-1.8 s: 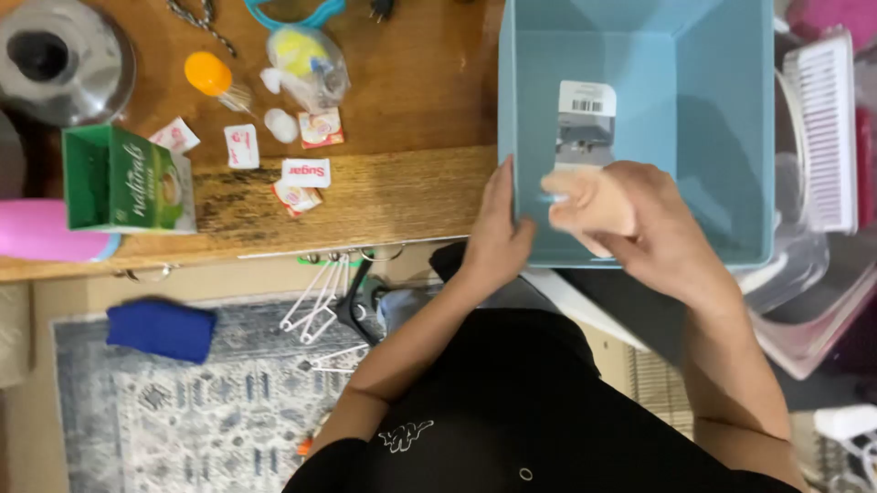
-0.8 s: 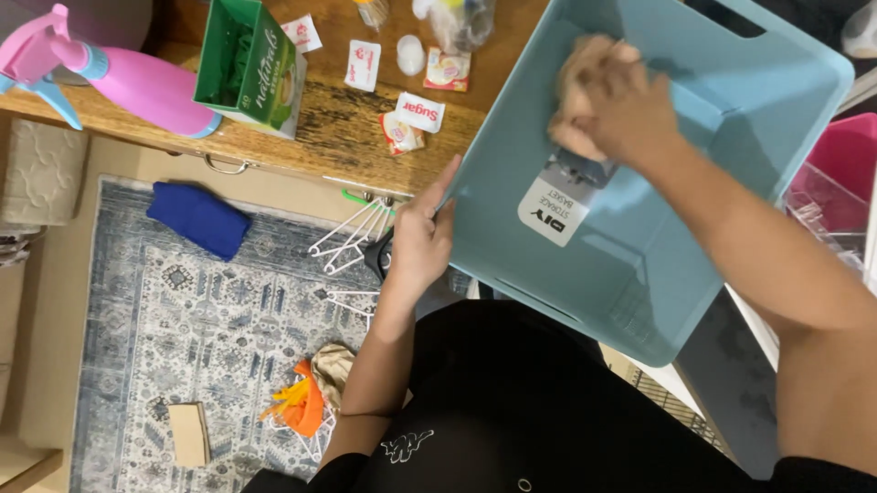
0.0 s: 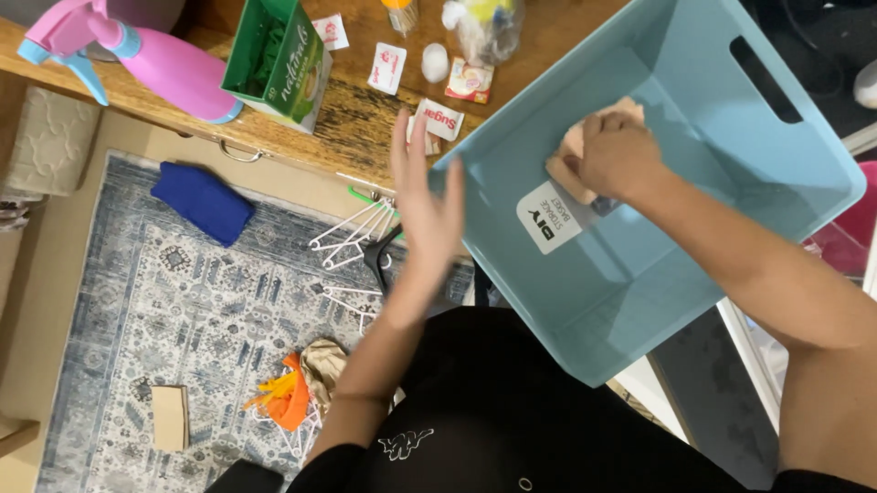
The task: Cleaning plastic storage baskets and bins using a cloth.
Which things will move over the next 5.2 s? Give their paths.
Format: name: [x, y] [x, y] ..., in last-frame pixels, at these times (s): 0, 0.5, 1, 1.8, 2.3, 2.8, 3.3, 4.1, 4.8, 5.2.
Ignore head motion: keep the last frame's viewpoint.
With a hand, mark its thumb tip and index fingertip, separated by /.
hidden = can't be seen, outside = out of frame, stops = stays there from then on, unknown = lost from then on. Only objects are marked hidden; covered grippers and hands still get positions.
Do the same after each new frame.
blue plastic storage basket: [644, 178] [632, 151] [644, 196] [645, 158] [632, 148] [645, 150] [660, 153] [662, 149] [666, 151] [653, 146]
peach cleaning cloth: [592, 148] [488, 153] [513, 130] [488, 161] [475, 165] [496, 148] [478, 174] [467, 180] [488, 161] [493, 115]
left hand: [459, 156]/[427, 112] [447, 153]/[409, 94] [468, 221]/[465, 156] [440, 228]/[439, 185] [444, 224]/[409, 198] [441, 208]/[419, 186] [441, 217]/[443, 203] [435, 229]/[433, 204] [439, 228]/[435, 199] [444, 223]/[439, 195]
right hand: [567, 157]/[599, 123] [480, 191]/[473, 158] [501, 166]/[495, 109] [475, 188]/[470, 137] [466, 196]/[447, 162] [501, 174]/[483, 142] [466, 170]/[463, 174] [462, 204]/[462, 168] [500, 166]/[497, 129] [511, 132]/[489, 93]

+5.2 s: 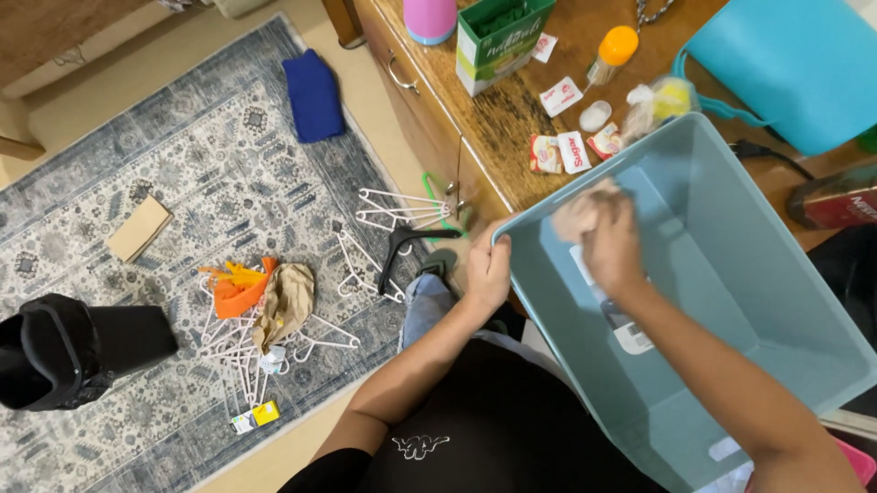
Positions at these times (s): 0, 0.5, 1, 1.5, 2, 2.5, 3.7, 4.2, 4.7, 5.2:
blue plastic storage basket: [685, 301] [704, 287] [705, 282] [698, 265] [684, 267] [693, 279] [694, 271] [702, 276] [700, 266] [740, 256]
peach cleaning cloth: [584, 212] [607, 195] [642, 157] [555, 212] [607, 193] [566, 216] [684, 210] [638, 225] [594, 256] [638, 209]
left hand: [505, 240]/[519, 220] [516, 267]/[535, 240] [510, 259]/[528, 231] [511, 218]/[530, 202] [529, 157]/[518, 126] [556, 212]/[540, 167] [562, 263]/[578, 207] [568, 263]/[585, 207] [568, 238]/[588, 188] [573, 276]/[596, 226]
right hand: [585, 234]/[595, 196] [620, 190]/[620, 196] [656, 155]/[670, 140] [539, 242]/[534, 218] [587, 226]/[588, 186] [556, 234]/[562, 209] [667, 235]/[676, 207] [640, 231]/[646, 207] [553, 264]/[556, 245] [613, 229]/[627, 202]

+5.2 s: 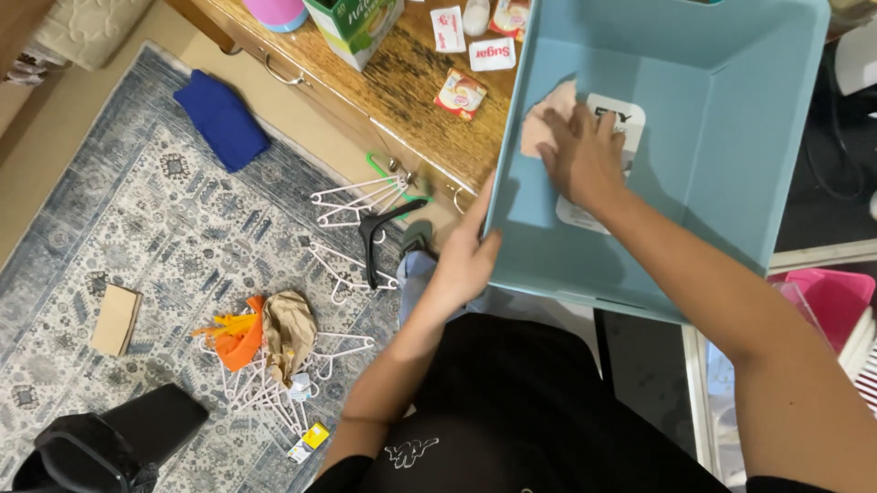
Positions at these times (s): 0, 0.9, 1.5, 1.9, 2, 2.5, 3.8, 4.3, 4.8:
blue plastic storage basket: [652, 144] [658, 172] [651, 174] [646, 184] [642, 182] [635, 193] [628, 210] stops
peach cleaning cloth: [554, 120] [513, 191] [520, 175] [539, 164] [540, 158] [509, 165] [571, 160] [546, 155] [496, 144]
left hand: [499, 230]/[501, 169] [482, 182]/[488, 154] [453, 187]/[467, 172] [456, 162]/[447, 134] [462, 178]/[440, 141] [464, 172]/[449, 131] [464, 196]/[454, 154] [468, 192]/[458, 150] [475, 196]/[466, 151]
right hand: [537, 152]/[541, 117] [514, 211]/[524, 190] [538, 198]/[530, 181] [539, 178]/[537, 160] [542, 166]/[542, 144] [495, 186]/[491, 178] [542, 190]/[527, 165] [509, 168]/[513, 137] [488, 147]/[491, 117]

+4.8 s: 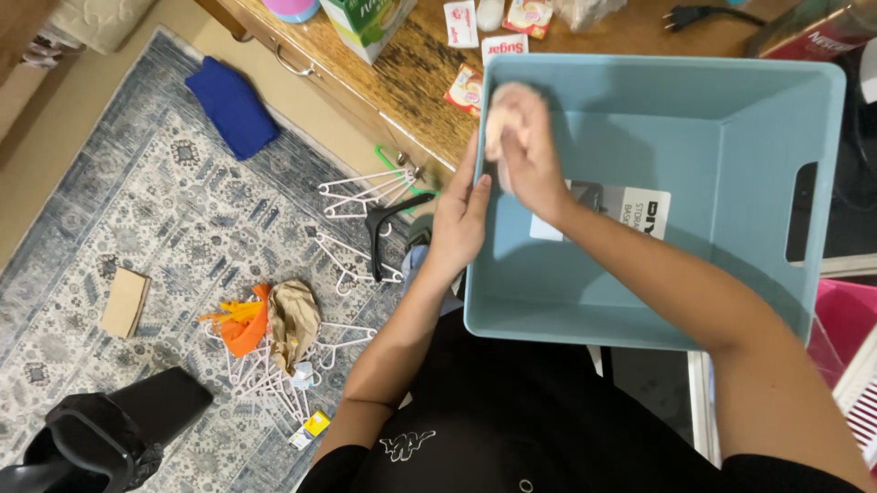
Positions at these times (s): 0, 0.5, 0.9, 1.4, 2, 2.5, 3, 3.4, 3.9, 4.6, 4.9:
blue plastic storage basket: [651, 201] [657, 207] [664, 211] [666, 192] [676, 176] [667, 176] [639, 181] [616, 178] [578, 180] [552, 201] [563, 174]
peach cleaning cloth: [510, 126] [508, 218] [612, 150] [538, 206] [560, 172] [631, 145] [613, 126] [525, 197] [518, 175] [520, 222] [495, 157]
left hand: [487, 180]/[479, 132] [490, 175]/[481, 127] [506, 208]/[489, 137] [479, 215]/[482, 165] [608, 292]/[583, 258] [573, 304]/[523, 271] [512, 243]/[479, 247] [497, 226]/[474, 242] [496, 253]/[468, 261] [467, 233]/[440, 249] [484, 250]/[457, 263]
right hand: [502, 128]/[507, 97] [523, 232]/[505, 216] [593, 180]/[596, 150] [506, 243]/[501, 225] [530, 204]/[558, 155] [611, 180]/[605, 146] [614, 174]/[596, 151] [531, 225]/[520, 197] [511, 213]/[504, 190] [499, 235]/[485, 219] [498, 180]/[491, 163]

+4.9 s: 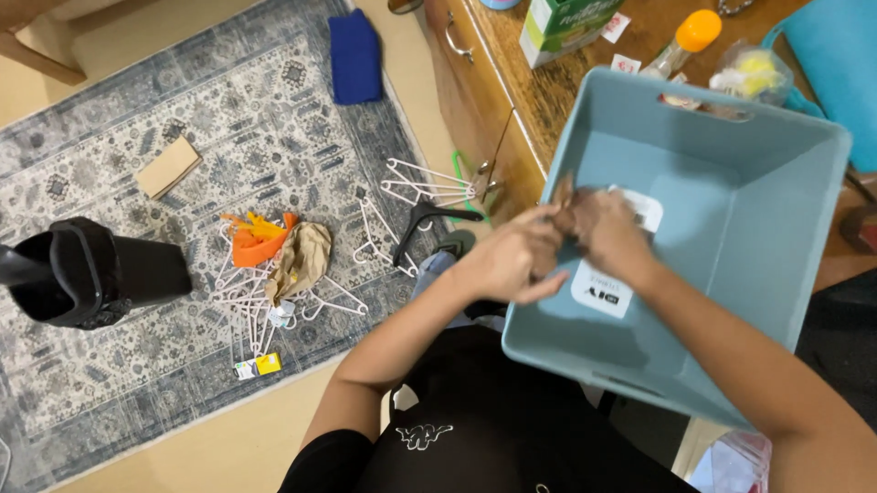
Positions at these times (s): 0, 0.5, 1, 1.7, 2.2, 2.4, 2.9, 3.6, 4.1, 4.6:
blue plastic storage basket: [676, 246] [688, 235] [695, 232] [698, 240] [686, 247] [687, 244] [687, 241] [681, 243] [678, 258] [686, 257]
peach cleaning cloth: [586, 212] [601, 239] [681, 176] [618, 214] [664, 210] [646, 213] [662, 203] [623, 217] [605, 235] [584, 296]
left hand: [567, 276]/[532, 275] [556, 276]/[520, 284] [564, 273]/[522, 287] [568, 272]/[527, 287] [559, 273]/[518, 288] [564, 274]/[522, 290] [565, 271]/[523, 287] [576, 269]/[531, 285] [578, 263]/[537, 277] [577, 253]/[539, 273]
right hand: [578, 232]/[580, 215] [556, 267]/[554, 231] [650, 190]/[673, 163] [570, 243]/[575, 210] [630, 215]/[653, 191] [592, 236]/[617, 196] [610, 232]/[625, 179] [592, 213]/[624, 178] [590, 241]/[606, 190] [570, 292]/[559, 268]

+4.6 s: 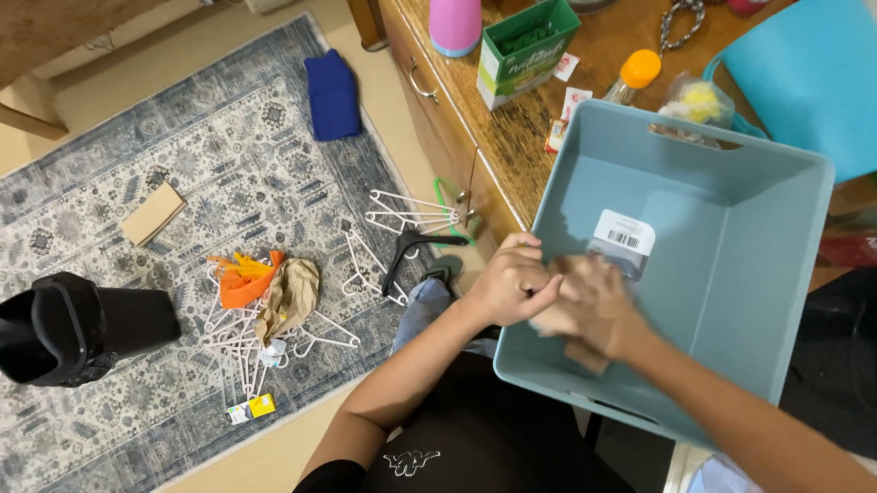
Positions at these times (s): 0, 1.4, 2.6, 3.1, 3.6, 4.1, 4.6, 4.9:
blue plastic storage basket: [665, 277] [688, 274] [694, 263] [671, 256] [667, 252] [670, 254] [671, 246] [664, 233]
peach cleaning cloth: [575, 315] [631, 371] [660, 279] [594, 330] [574, 244] [637, 243] [630, 344] [645, 284]
left hand: [562, 278]/[527, 298] [557, 377]/[575, 324] [556, 374]/[572, 323] [546, 339]/[563, 303] [569, 378]/[583, 301] [572, 376]/[579, 292] [563, 369]/[542, 308] [562, 362]/[530, 310]
right hand: [562, 312]/[549, 289] [627, 386]/[616, 382] [610, 283]/[640, 227] [539, 316]/[537, 313] [563, 315]/[551, 273] [589, 266]/[612, 239] [607, 340]/[607, 337] [618, 296]/[616, 264]

